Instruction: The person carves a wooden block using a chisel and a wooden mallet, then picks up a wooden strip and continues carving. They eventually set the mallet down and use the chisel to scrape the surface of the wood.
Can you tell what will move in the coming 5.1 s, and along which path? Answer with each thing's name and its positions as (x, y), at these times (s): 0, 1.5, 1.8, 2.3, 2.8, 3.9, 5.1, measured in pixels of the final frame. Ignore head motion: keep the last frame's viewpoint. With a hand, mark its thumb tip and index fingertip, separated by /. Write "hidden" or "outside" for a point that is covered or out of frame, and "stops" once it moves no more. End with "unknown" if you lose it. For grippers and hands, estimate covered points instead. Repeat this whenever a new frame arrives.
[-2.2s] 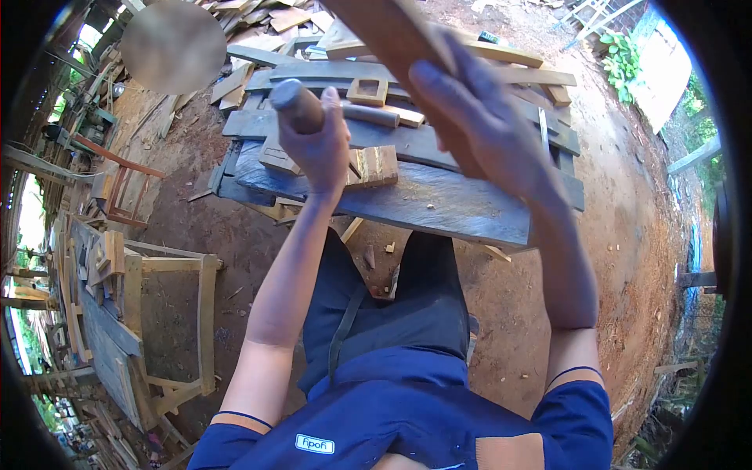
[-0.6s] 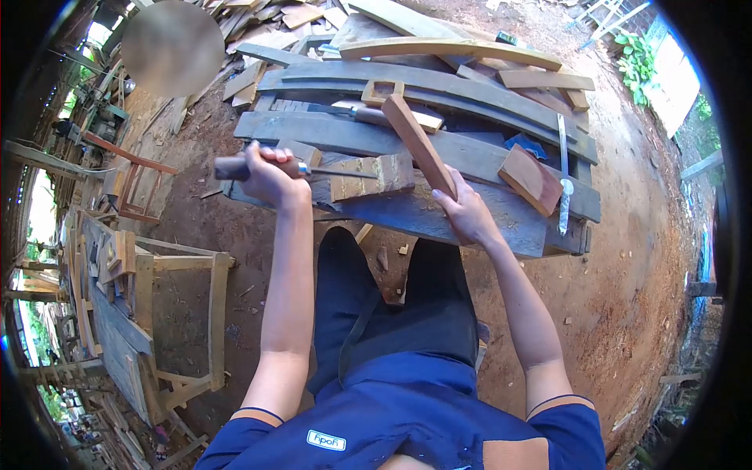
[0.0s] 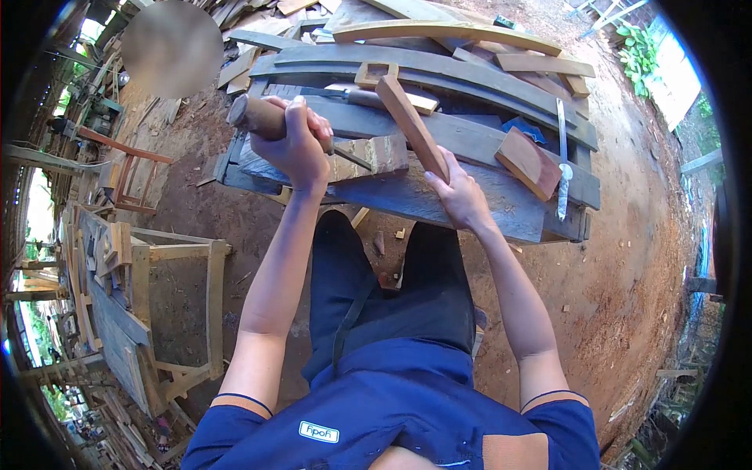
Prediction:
wooden bar mallet: (419, 139) (467, 36) (404, 25) (419, 130) (420, 142) (386, 52) (418, 140)
narrow chisel with wooden handle: (308, 137) (339, 114) (334, 114) (286, 155) (285, 140) (341, 103) (283, 128)
left hand: (302, 98)/(290, 109) (366, 88)/(342, 78) (362, 88)/(342, 80) (247, 119)/(251, 134) (230, 107)/(260, 125) (371, 67)/(343, 62) (261, 86)/(262, 100)
right hand: (428, 175)/(438, 146) (443, 65)/outside (432, 130)/(422, 30) (433, 166)/(438, 139) (432, 174)/(438, 149) (451, 124)/(447, 54) (434, 178)/(441, 149)

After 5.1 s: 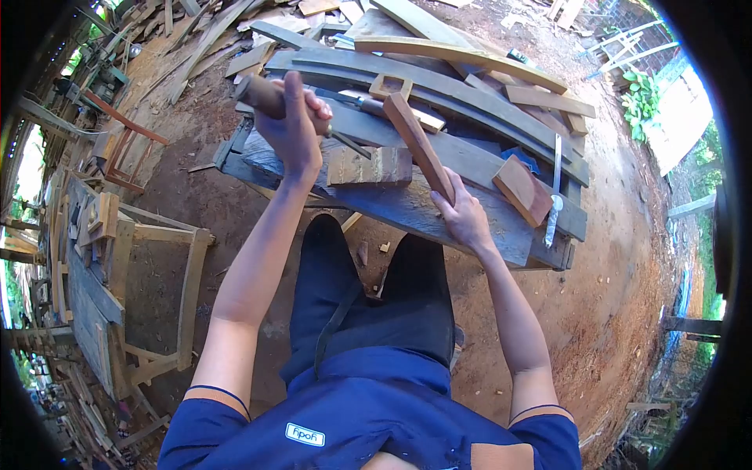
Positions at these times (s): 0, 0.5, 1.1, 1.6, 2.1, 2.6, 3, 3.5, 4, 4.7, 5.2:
wooden bar mallet: (424, 155) (423, 157) (376, 70) (357, 87) (471, 157) (476, 164) (512, 170) (513, 181) (512, 181) (514, 177) (516, 175)
narrow chisel with wooden handle: (310, 119) (330, 117) (358, 98) (336, 108) (300, 161) (422, 156) (478, 153) stops
left hand: (295, 74)/(290, 90) (331, 70)/(318, 86) (393, 74)/(370, 66) (366, 76)/(339, 72) (257, 133)/(270, 142) (413, 99)/(408, 115) (460, 88)/(466, 85) unknown
right hand: (434, 193)/(444, 167) (433, 195)/(444, 169) (437, 130)/(426, 65) (417, 152)/(409, 82) (466, 192)/(477, 170) (477, 193)/(476, 184) (504, 184)/(495, 185) (506, 185)/(497, 187) stops

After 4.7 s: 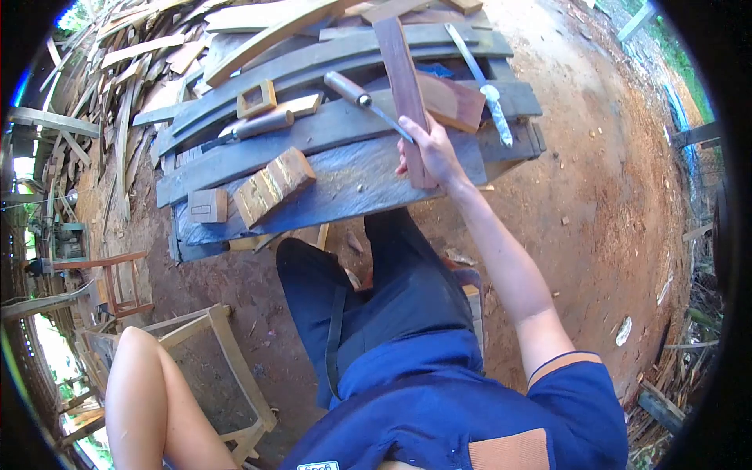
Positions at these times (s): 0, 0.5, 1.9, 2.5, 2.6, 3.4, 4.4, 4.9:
wooden bar mallet: (408, 101) (406, 99) (405, 98) (406, 99) (407, 100) (405, 97) (375, 82) (113, 164)
wide chisel with wooden handle: (230, 134) (230, 134) (189, 178) (196, 184) (200, 184) (191, 190) (176, 185) (172, 158)
right hand: (403, 119)/(401, 122) (401, 122)/(399, 128) (401, 120)/(400, 126) (401, 119)/(399, 126) (402, 119)/(400, 126) (402, 119)/(400, 126) (386, 110)/(396, 83) (153, 179)/(123, 130)

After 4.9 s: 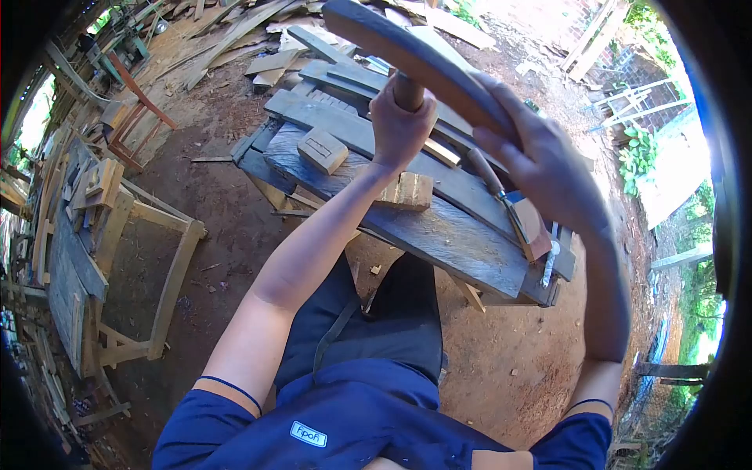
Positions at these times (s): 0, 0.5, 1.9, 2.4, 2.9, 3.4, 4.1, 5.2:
wooden bar mallet: (447, 82) (439, 89) (446, 194) (447, 195) (461, 192) (499, 93) (540, 93) (445, 194)
wide chisel with wooden handle: (407, 108) (406, 112) (370, 126) (379, 119) (413, 112) (438, 107) (407, 111) (356, 139)
left hand: (432, 91)/(419, 80) (432, 96)/(424, 86) (369, 73)/(358, 80) (389, 72)/(380, 80) (440, 80)/(425, 73) (461, 94)/(453, 83) (432, 87)/(422, 86) (332, 83)/(325, 100)
right hand: (479, 137)/(475, 83) (465, 145)/(471, 85) (449, 223)/(458, 198) (449, 223)/(459, 198) (461, 210)/(463, 193) (500, 116)/(502, 60) (512, 108)/(511, 74) (445, 223)/(456, 196)

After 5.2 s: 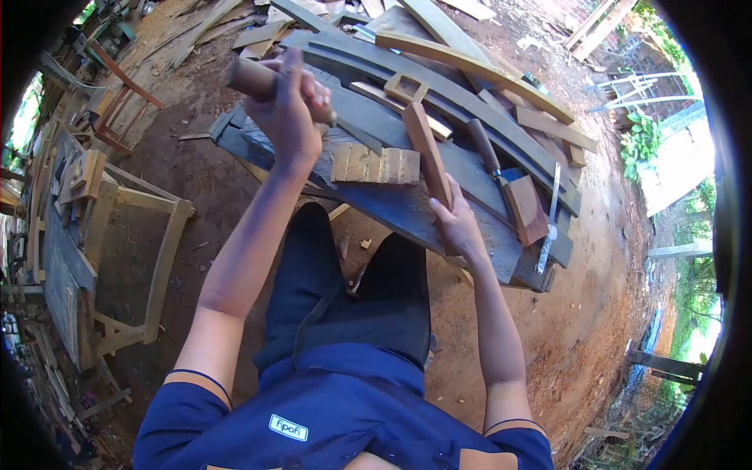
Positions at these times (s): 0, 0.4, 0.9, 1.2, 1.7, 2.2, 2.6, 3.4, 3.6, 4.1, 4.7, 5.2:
wooden bar mallet: (432, 170) (431, 169) (480, 102) (418, 57) (447, 90) (435, 175) (435, 174) (434, 173) (434, 175) (532, 92) (448, 132) (434, 169)
wide chisel with wooden handle: (322, 114) (339, 127) (350, 118) (399, 102) (375, 106) (310, 152) (326, 131) (349, 136) (367, 141) (379, 115) (322, 136) (342, 124)
left hand: (291, 53)/(286, 73) (330, 72)/(318, 86) (373, 77)/(358, 84) (430, 91)/(416, 71) (408, 82)/(397, 74) (272, 115)/(269, 129) (319, 71)/(307, 85) (367, 89)/(356, 104) (402, 108)/(384, 116) (410, 89)/(393, 87) (309, 81)/(297, 93) (335, 64)/(322, 80)
right hand: (431, 202)/(445, 173) (431, 203)/(446, 174) (473, 144)/(480, 124) (474, 143)/(477, 78) (474, 176)/(485, 95) (439, 206)/(452, 171) (437, 209)/(449, 181) (435, 209)/(449, 180) (437, 210)/(449, 182) (516, 165)/(544, 90) (452, 189)/(464, 145) (436, 203)/(449, 177)

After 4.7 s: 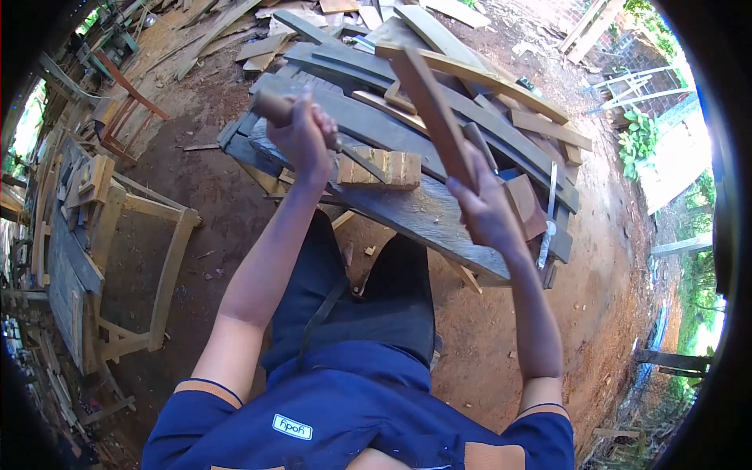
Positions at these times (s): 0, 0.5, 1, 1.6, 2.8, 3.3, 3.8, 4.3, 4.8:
wooden bar mallet: (444, 132) (433, 170) (432, 170) (534, 65) (444, 164) (437, 165) (439, 169) (441, 176) (607, 173)
wide chisel with wooden handle: (329, 137) (347, 125) (358, 120) (401, 104) (323, 131) (333, 108) (411, 100) (431, 116) (447, 147)
left hand: (316, 88)/(305, 99) (340, 71)/(328, 86) (368, 70)/(351, 81) (431, 82)/(416, 82) (294, 88)/(290, 102) (282, 47)/(295, 58) (439, 65)/(432, 80) (479, 100)/(457, 92) (503, 152)/(497, 131)
right hand: (450, 184)/(460, 143) (437, 203)/(449, 178) (436, 202)/(448, 176) (532, 113)/(530, 88) (451, 195)/(460, 173) (443, 199)/(455, 174) (442, 200)/(456, 175) (442, 200)/(456, 174) (595, 192)/(567, 193)

